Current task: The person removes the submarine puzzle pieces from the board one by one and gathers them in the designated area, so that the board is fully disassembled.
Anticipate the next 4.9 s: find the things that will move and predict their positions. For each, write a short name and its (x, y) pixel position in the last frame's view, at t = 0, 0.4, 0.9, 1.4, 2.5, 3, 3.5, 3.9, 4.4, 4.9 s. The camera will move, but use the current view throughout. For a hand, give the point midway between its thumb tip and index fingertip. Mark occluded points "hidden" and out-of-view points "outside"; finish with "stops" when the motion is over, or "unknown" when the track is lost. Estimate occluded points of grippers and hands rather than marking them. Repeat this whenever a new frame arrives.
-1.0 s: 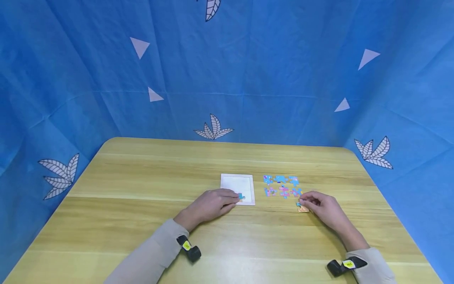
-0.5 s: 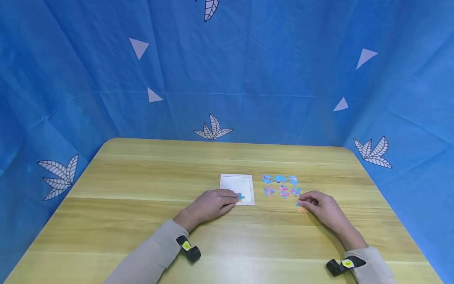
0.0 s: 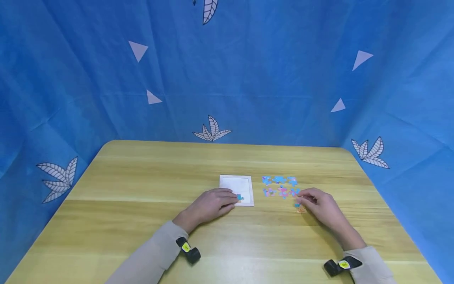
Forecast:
left hand: (238, 202) (234, 202) (230, 199) stops
right hand: (298, 197) (289, 196) (265, 193) (248, 192) (237, 197) (238, 197) (238, 197) (237, 197) (239, 195) (247, 196)

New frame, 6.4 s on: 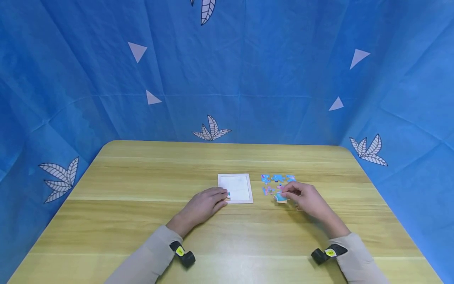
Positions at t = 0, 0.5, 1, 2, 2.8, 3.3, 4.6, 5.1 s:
blue edge puzzle piece: (281, 198) (284, 203) (284, 205) stops
right hand: (282, 194) (286, 198) (286, 200) (280, 199) (256, 194) (239, 193) (226, 192) (227, 190)

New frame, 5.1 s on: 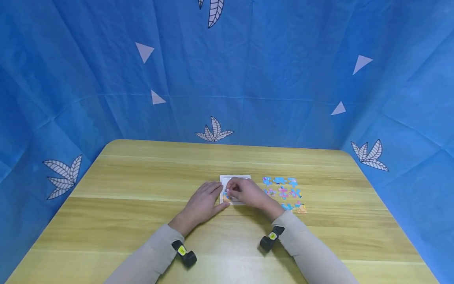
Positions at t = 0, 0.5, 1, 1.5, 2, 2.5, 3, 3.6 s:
orange and blue corner puzzle piece: (228, 197) (229, 196) (240, 196) (252, 197) (264, 201) (272, 207) stops
right hand: (229, 190) (231, 188) (241, 187) (254, 188) (265, 192) (271, 198) stops

